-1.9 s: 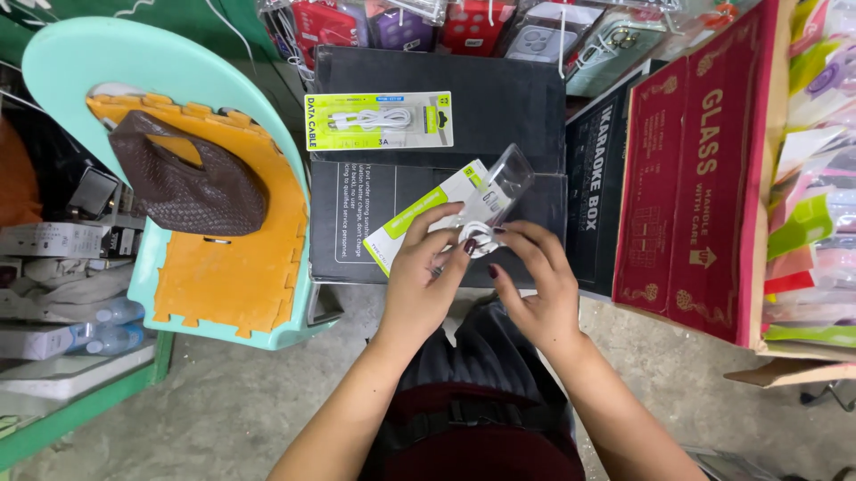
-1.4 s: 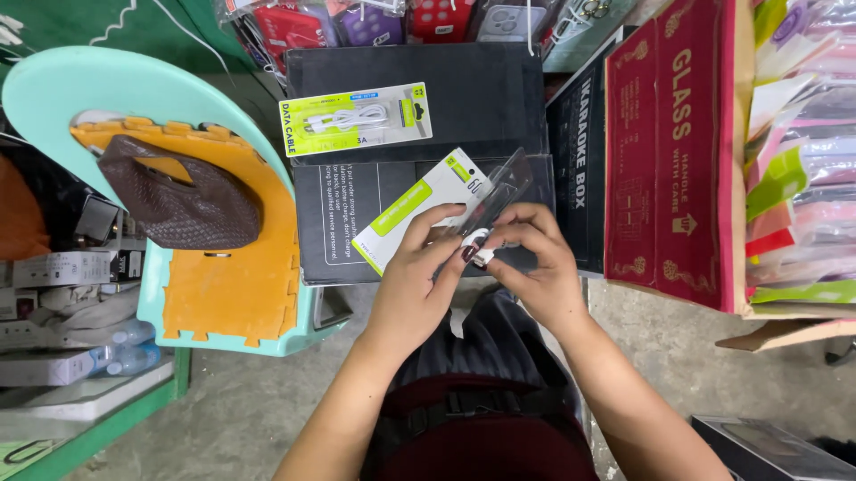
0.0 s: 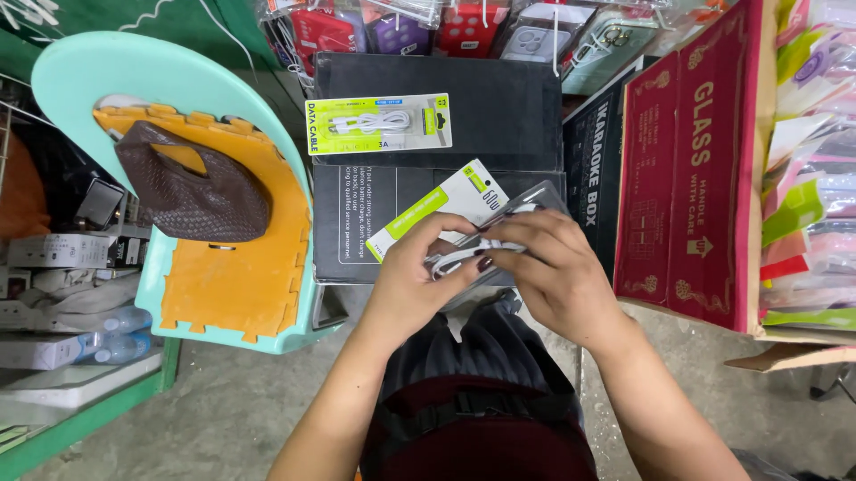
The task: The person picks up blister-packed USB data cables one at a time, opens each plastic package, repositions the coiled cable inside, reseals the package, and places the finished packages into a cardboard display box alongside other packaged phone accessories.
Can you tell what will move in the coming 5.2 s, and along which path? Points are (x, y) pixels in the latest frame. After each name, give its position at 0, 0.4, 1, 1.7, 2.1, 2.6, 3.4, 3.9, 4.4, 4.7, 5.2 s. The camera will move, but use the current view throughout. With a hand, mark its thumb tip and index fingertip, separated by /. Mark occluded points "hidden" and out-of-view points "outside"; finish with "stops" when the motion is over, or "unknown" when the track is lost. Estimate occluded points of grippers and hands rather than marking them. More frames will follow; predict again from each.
white and green 60W backing card: (436, 216) (436, 216) (441, 225) (419, 233) (426, 240) (460, 243) (492, 223) (514, 173) (506, 177) (517, 179) (521, 183)
clear plastic blister for 60W cable: (498, 235) (482, 267) (524, 198) (553, 198) (557, 204) (530, 220) (500, 236) (515, 202) (511, 203) (519, 204) (521, 204)
coiled white Type-C cable: (481, 254) (479, 274) (522, 202) (549, 202) (554, 207) (530, 223) (500, 237) (513, 209) (511, 209) (519, 209) (521, 208)
left hand: (475, 265)/(469, 231) (442, 262)/(456, 255) (439, 225)/(431, 208) (399, 282)/(395, 204) (403, 301)/(402, 219) (445, 301)/(442, 230) (480, 287)/(473, 212) (469, 243)/(456, 197) (472, 243)/(466, 204) (482, 250)/(477, 203) (479, 254)/(476, 210)
right hand: (520, 267)/(498, 249) (530, 285)/(542, 219) (556, 212)/(566, 209) (589, 203)/(592, 202) (600, 204)/(601, 204) (577, 210)/(589, 180) (517, 249)/(545, 206) (534, 250)/(538, 205) (527, 259)/(545, 188) (527, 251)/(547, 190) (526, 253)/(551, 195)

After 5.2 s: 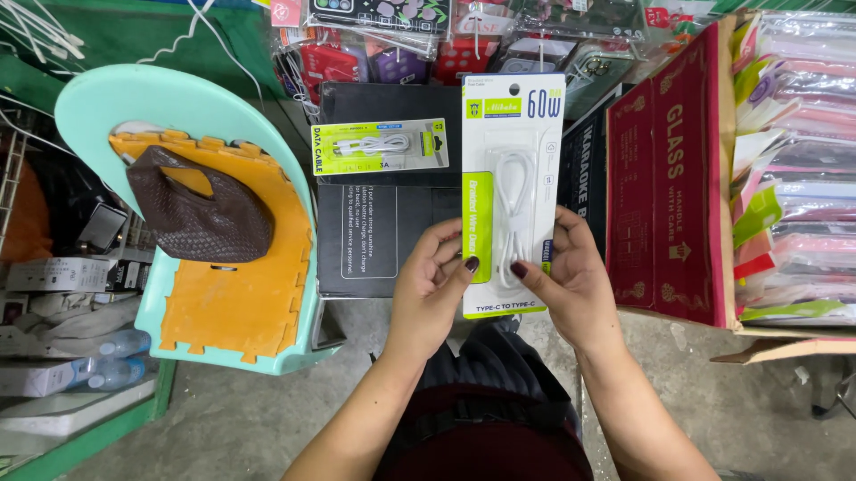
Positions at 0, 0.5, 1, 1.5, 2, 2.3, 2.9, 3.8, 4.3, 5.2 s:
white and green 60W backing card: (511, 196) (519, 212) (512, 213) (511, 211) (449, 231) (400, 232) (381, 219) (411, 186) (428, 187) (438, 195)
clear plastic blister for 60W cable: (512, 216) (527, 219) (525, 205) (564, 190) (518, 207) (520, 199) (510, 218) (489, 308) (483, 316) (485, 301)
coiled white Type-C cable: (512, 220) (527, 219) (525, 207) (564, 192) (519, 208) (523, 200) (510, 222) (490, 311) (484, 316) (485, 303)
left hand: (474, 264)/(470, 223) (477, 287)/(467, 226) (471, 291)/(461, 228) (414, 257)/(434, 227) (439, 258)/(436, 235) (393, 258)/(389, 236) (371, 239)/(356, 217) (378, 205)/(379, 185) (399, 208)/(404, 189) (406, 204)/(412, 186)
right hand: (518, 262)/(539, 208) (532, 223)/(553, 182) (521, 233)/(587, 148) (570, 199)/(599, 164) (550, 205)/(554, 187) (556, 196)/(558, 181) (539, 209)/(532, 188) (489, 290)/(487, 221) (487, 292)/(472, 259) (490, 276)/(485, 255)

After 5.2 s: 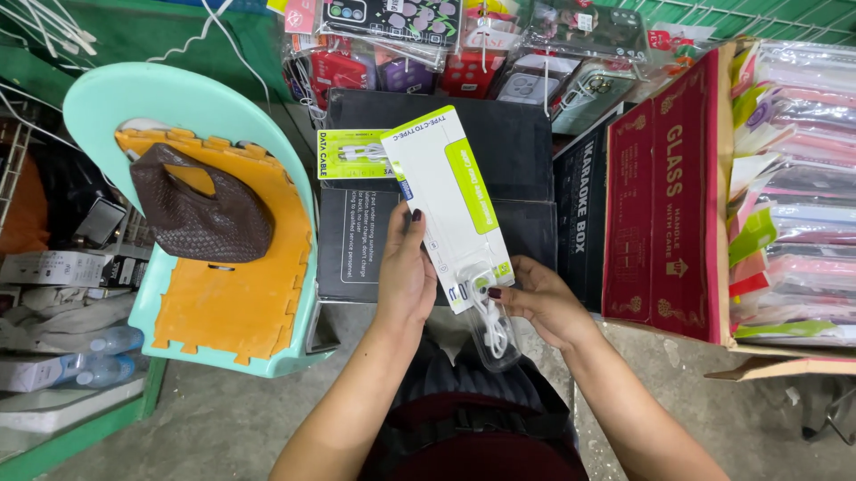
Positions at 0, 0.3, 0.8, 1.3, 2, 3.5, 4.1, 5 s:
white and green 60W backing card: (449, 208) (454, 216) (462, 206) (430, 196) (474, 225) (585, 264) outside outside
clear plastic blister for 60W cable: (490, 315) (485, 323) (487, 303) (465, 277) (471, 214) hidden hidden outside
coiled white Type-C cable: (490, 317) (486, 321) (489, 305) (468, 277) (474, 214) hidden hidden outside
left hand: (418, 216)/(423, 198) (424, 218)/(434, 202) (479, 257)/(466, 219) (430, 222)/(450, 197) (435, 238)/(484, 234) (551, 296)/(535, 231) outside outside
right hand: (496, 290)/(491, 270) (491, 287)/(484, 271) (497, 270)/(499, 255) (478, 335)/(478, 293) (477, 272)/(480, 235) (607, 307)/(588, 260) outside outside

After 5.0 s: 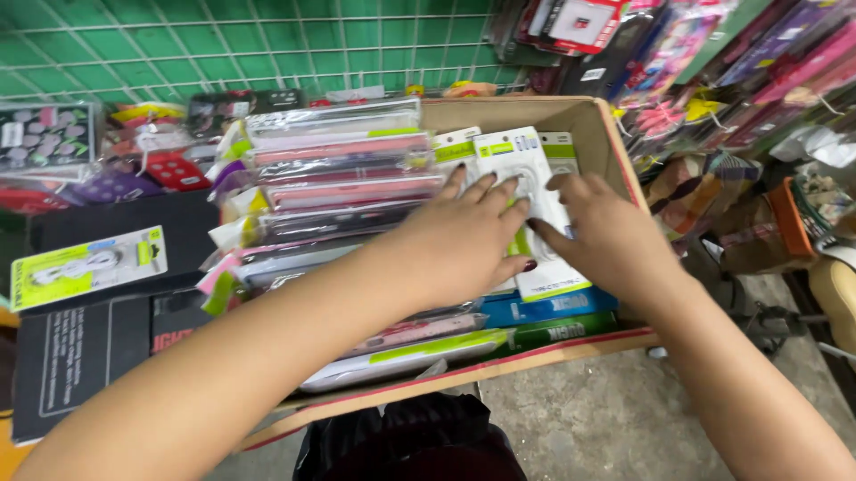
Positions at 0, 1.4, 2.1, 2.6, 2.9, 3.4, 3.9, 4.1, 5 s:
lime green DATA CABLE backing card: (88, 267) (119, 297) (99, 393) (129, 415) (136, 419) (113, 428) (127, 377) (85, 383) (85, 383)
clear plastic blister for 3A data cable: (80, 267) (123, 295) (123, 393) (128, 349) (152, 321) (232, 271) (169, 354) (168, 368) (151, 386)
coiled white micro-USB cable: (78, 267) (121, 295) (123, 396) (128, 351) (153, 326) (234, 266) (164, 354) (166, 369) (170, 392)
left hand: (519, 267)/(517, 202) (116, 327)/(101, 307) (75, 386)/(117, 354) (148, 393)/(185, 362) (141, 394)/(183, 365) (138, 391)/(168, 378) (176, 328)/(180, 309) (168, 356)/(205, 340) (160, 421)/(141, 365)
right hand: (539, 229)/(555, 192) (188, 440)/(188, 409) (159, 406)/(162, 369) (146, 390)/(153, 361) (175, 336)/(178, 310) (249, 265)/(247, 260) (196, 364)/(180, 355) (174, 399)/(137, 394) (175, 392)/(177, 374)

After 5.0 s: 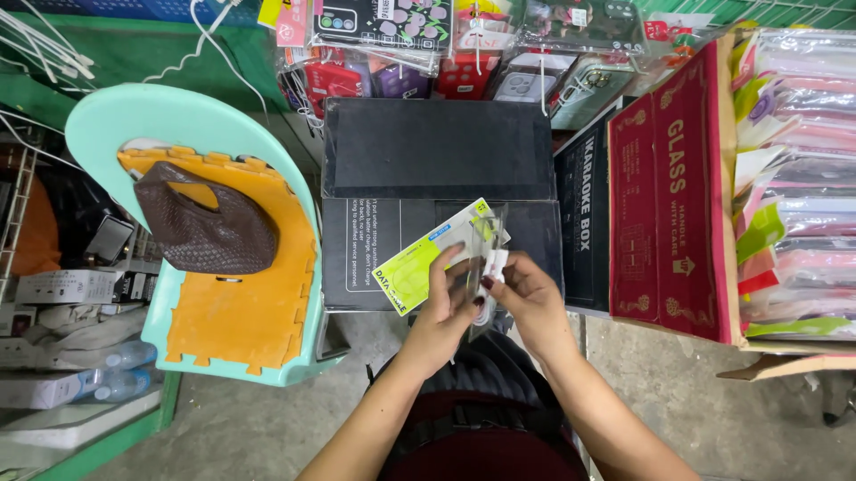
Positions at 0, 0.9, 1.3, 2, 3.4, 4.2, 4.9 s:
lime green DATA CABLE backing card: (439, 257) (439, 257) (439, 257) (439, 257) (447, 249) (440, 225) (361, 224)
clear plastic blister for 3A data cable: (479, 274) (463, 226) (473, 242) (471, 272) (532, 230) (527, 206) (527, 238)
coiled white micro-USB cable: (490, 285) (476, 273) (488, 265) (469, 276) (535, 237) (527, 215) (524, 243)
left hand: (476, 309)/(463, 252) (467, 283)/(468, 260) (476, 293)/(475, 254) (466, 296)/(455, 245) (426, 296)/(407, 243) (371, 256)/(381, 204) (409, 244)/(402, 204)
right hand: (486, 285)/(488, 268) (492, 285)/(483, 271) (492, 279)/(489, 252) (529, 276)/(554, 237) (560, 248)/(556, 242) (557, 238)/(550, 223) (576, 259)/(559, 241)

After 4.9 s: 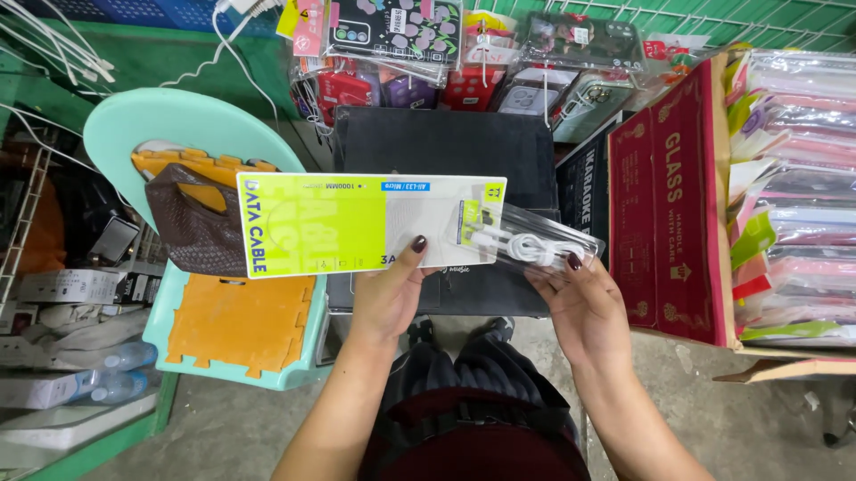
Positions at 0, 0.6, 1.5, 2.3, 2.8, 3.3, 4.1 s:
lime green DATA CABLE backing card: (372, 223) (395, 209) (404, 175) (511, 219) (509, 220) (538, 218) (455, 285)
clear plastic blister for 3A data cable: (530, 242) (518, 252) (470, 243) (521, 208) (514, 205) (538, 215) (459, 287)
coiled white micro-USB cable: (527, 247) (516, 256) (473, 245) (521, 212) (515, 205) (536, 227) (459, 291)
left hand: (418, 244)/(411, 206) (427, 240)/(430, 213) (382, 220)/(454, 177) (467, 249)/(529, 240) (458, 254)/(521, 245) (503, 308)/(519, 283) (398, 271)/(408, 252)
right hand: (577, 263)/(561, 246) (566, 268)/(549, 257) (512, 292)/(523, 250) (526, 285)/(528, 248) (518, 278)/(523, 241) (540, 296)/(555, 218) (500, 320)/(504, 273)

